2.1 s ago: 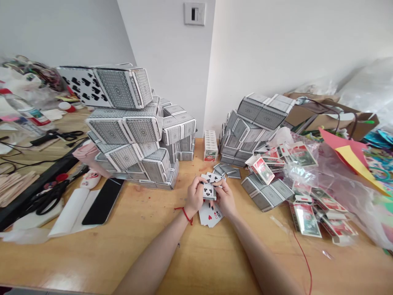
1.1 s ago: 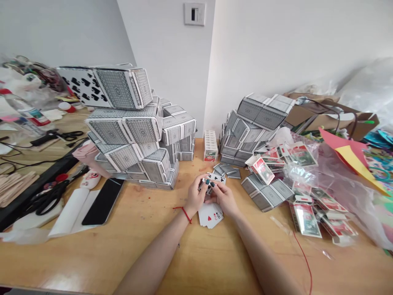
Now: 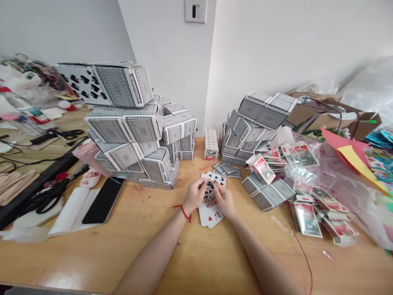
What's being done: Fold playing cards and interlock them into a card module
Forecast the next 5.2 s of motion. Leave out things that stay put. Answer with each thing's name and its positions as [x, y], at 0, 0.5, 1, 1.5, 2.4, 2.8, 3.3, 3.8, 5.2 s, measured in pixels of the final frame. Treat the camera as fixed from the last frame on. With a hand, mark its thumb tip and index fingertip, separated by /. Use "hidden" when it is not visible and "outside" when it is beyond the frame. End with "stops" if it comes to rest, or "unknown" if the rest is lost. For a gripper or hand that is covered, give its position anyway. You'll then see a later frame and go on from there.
left hand: [208, 184]/[212, 183] [208, 185]/[212, 184] [206, 184]/[210, 185] [208, 187]/[214, 184] [203, 185]/[209, 182] [205, 187]/[210, 185] [203, 190]/[214, 183] [208, 185]/[209, 183] [203, 181]/[202, 188]
right hand: [212, 187]/[207, 185] [211, 188]/[206, 191] [211, 190]/[207, 195] [212, 190]/[207, 187] [215, 189]/[208, 184] [217, 190]/[212, 185] [223, 188]/[217, 184] [216, 189]/[213, 187] [214, 187]/[212, 189]

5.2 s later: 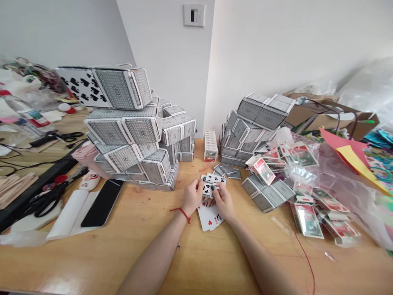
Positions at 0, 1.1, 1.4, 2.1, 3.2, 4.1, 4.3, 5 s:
left hand: [203, 182]/[202, 190] [209, 187]/[209, 186] [207, 188]/[210, 187] [201, 192]/[214, 185] [208, 187]/[208, 181] [207, 187]/[214, 181] [204, 185]/[211, 180] [202, 184]/[204, 178]
right hand: [214, 189]/[212, 190] [221, 189]/[215, 187] [219, 189]/[213, 184] [223, 190]/[216, 189] [216, 187]/[213, 184] [216, 189]/[211, 185] [218, 186]/[211, 182] [219, 184]/[215, 184]

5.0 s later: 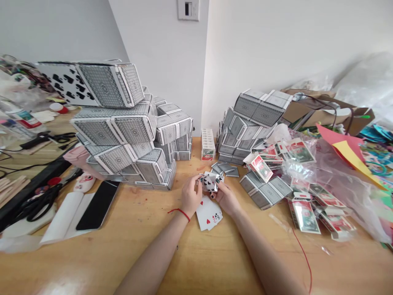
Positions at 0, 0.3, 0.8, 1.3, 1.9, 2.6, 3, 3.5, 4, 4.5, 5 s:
left hand: [200, 183]/[202, 177] [195, 180]/[195, 175] [214, 196]/[214, 191] [212, 196]/[210, 195] [209, 195]/[213, 179] [209, 196]/[211, 178] [209, 196]/[212, 180] [212, 195]/[213, 181] [213, 197]/[213, 180] [209, 189]/[206, 175] [210, 190]/[212, 177]
right hand: [216, 182]/[212, 183] [223, 179]/[217, 178] [220, 182]/[221, 172] [217, 184]/[219, 172] [216, 184]/[216, 174] [214, 185]/[215, 176] [213, 187]/[217, 177] [213, 188]/[220, 177] [214, 189]/[218, 179] [213, 190]/[224, 176] [209, 193]/[217, 179]

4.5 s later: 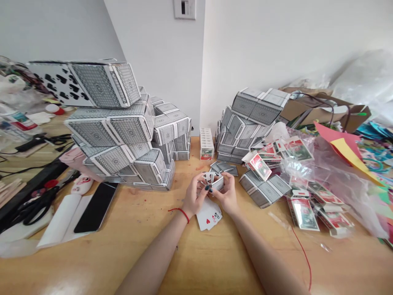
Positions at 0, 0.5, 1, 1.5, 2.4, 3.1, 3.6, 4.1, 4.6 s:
left hand: [208, 189]/[205, 175] [209, 190]/[211, 177] [209, 188]/[206, 174] [210, 189]/[207, 174] [210, 193]/[213, 180] stops
right hand: [212, 190]/[222, 175] [208, 193]/[216, 179] [209, 191]/[217, 171] [217, 186]/[215, 173] [219, 183]/[215, 174] [218, 183]/[215, 178] [215, 185]/[212, 180] [215, 185]/[209, 181] [214, 186]/[211, 185]

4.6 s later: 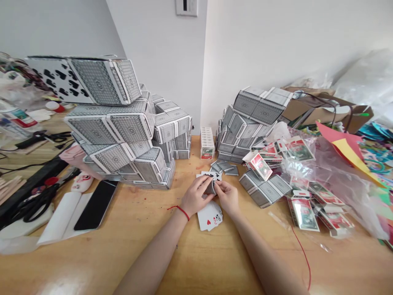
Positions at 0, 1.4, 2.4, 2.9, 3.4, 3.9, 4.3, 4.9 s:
folded playing card module: [211, 187] [207, 187] [209, 189] [214, 180] [225, 172] [220, 167] stops
left hand: [212, 194]/[214, 179] [210, 190]/[209, 176] [206, 186]/[204, 184] [198, 182]/[202, 186] [211, 193]/[215, 184] [207, 188]/[212, 184] [207, 186]/[210, 183] [213, 205]/[215, 200]
right hand: [214, 185]/[211, 184] [212, 188]/[208, 185] [214, 188]/[209, 186] [222, 183]/[218, 178] [232, 177]/[235, 170] [227, 179]/[231, 168] [214, 188]/[209, 181] [213, 189]/[210, 180]

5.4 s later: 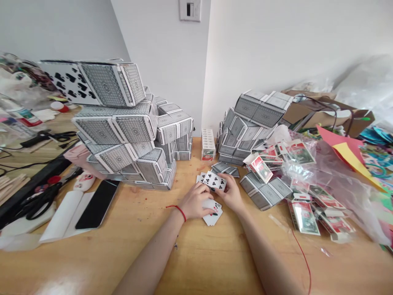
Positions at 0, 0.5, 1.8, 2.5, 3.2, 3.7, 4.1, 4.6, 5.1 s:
left hand: [215, 213]/[215, 201] [215, 207]/[212, 196] [195, 180]/[197, 184] [204, 184]/[201, 186] [202, 182]/[199, 181] [202, 183]/[202, 179] [202, 183]/[203, 182] [204, 184]/[203, 177] [203, 184]/[203, 176]
right hand: [216, 188]/[218, 175] [220, 186]/[222, 173] [212, 190]/[209, 188] [216, 186]/[219, 174] [214, 186]/[214, 187] [216, 185]/[216, 187] [216, 185]/[216, 191] [216, 185]/[216, 190] [217, 185]/[217, 180]

